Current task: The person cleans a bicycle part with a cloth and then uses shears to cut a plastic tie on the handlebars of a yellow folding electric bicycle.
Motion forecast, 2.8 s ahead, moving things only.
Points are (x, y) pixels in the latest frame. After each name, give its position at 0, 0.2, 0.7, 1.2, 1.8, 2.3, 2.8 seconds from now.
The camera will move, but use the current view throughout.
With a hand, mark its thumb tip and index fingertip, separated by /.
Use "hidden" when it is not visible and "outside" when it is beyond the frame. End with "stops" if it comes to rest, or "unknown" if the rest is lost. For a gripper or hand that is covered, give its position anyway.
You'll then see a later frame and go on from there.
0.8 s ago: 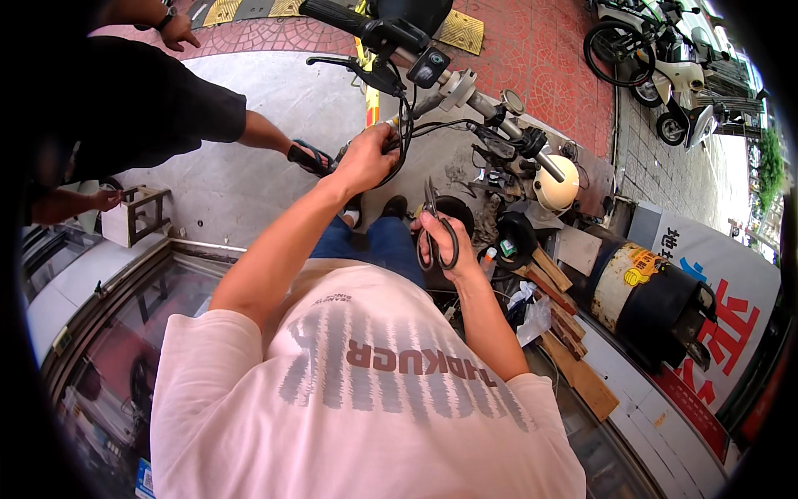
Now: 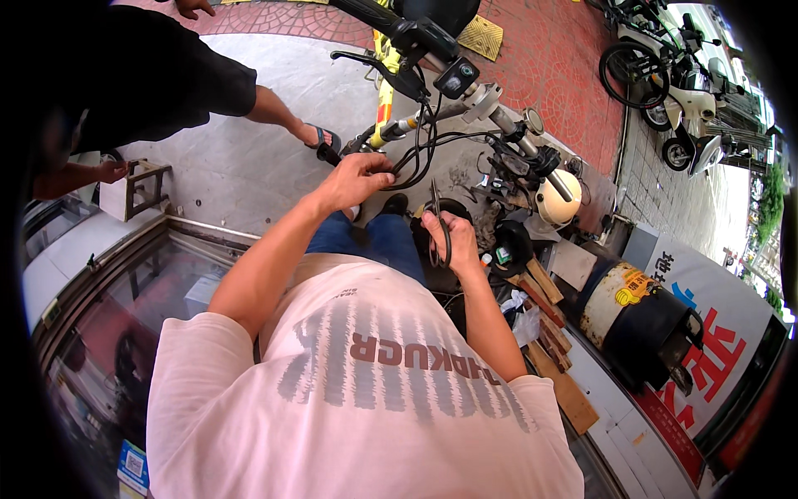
black-handled metal shears: (439, 226) (447, 221) (448, 188) (454, 190) (456, 205) (397, 202) (394, 228)
left hand: (391, 177)/(391, 168) (417, 155)/(409, 142) (410, 163)/(400, 158) (417, 187)/(406, 179) (416, 179)/(414, 178) (400, 184)/(402, 181) (361, 204)/(369, 204)
right hand: (425, 215)/(436, 236) (428, 216)/(445, 222) (426, 184)/(438, 173) (429, 183)/(445, 176) (428, 200)/(441, 191) (391, 213)/(392, 184) (386, 242)/(384, 215)

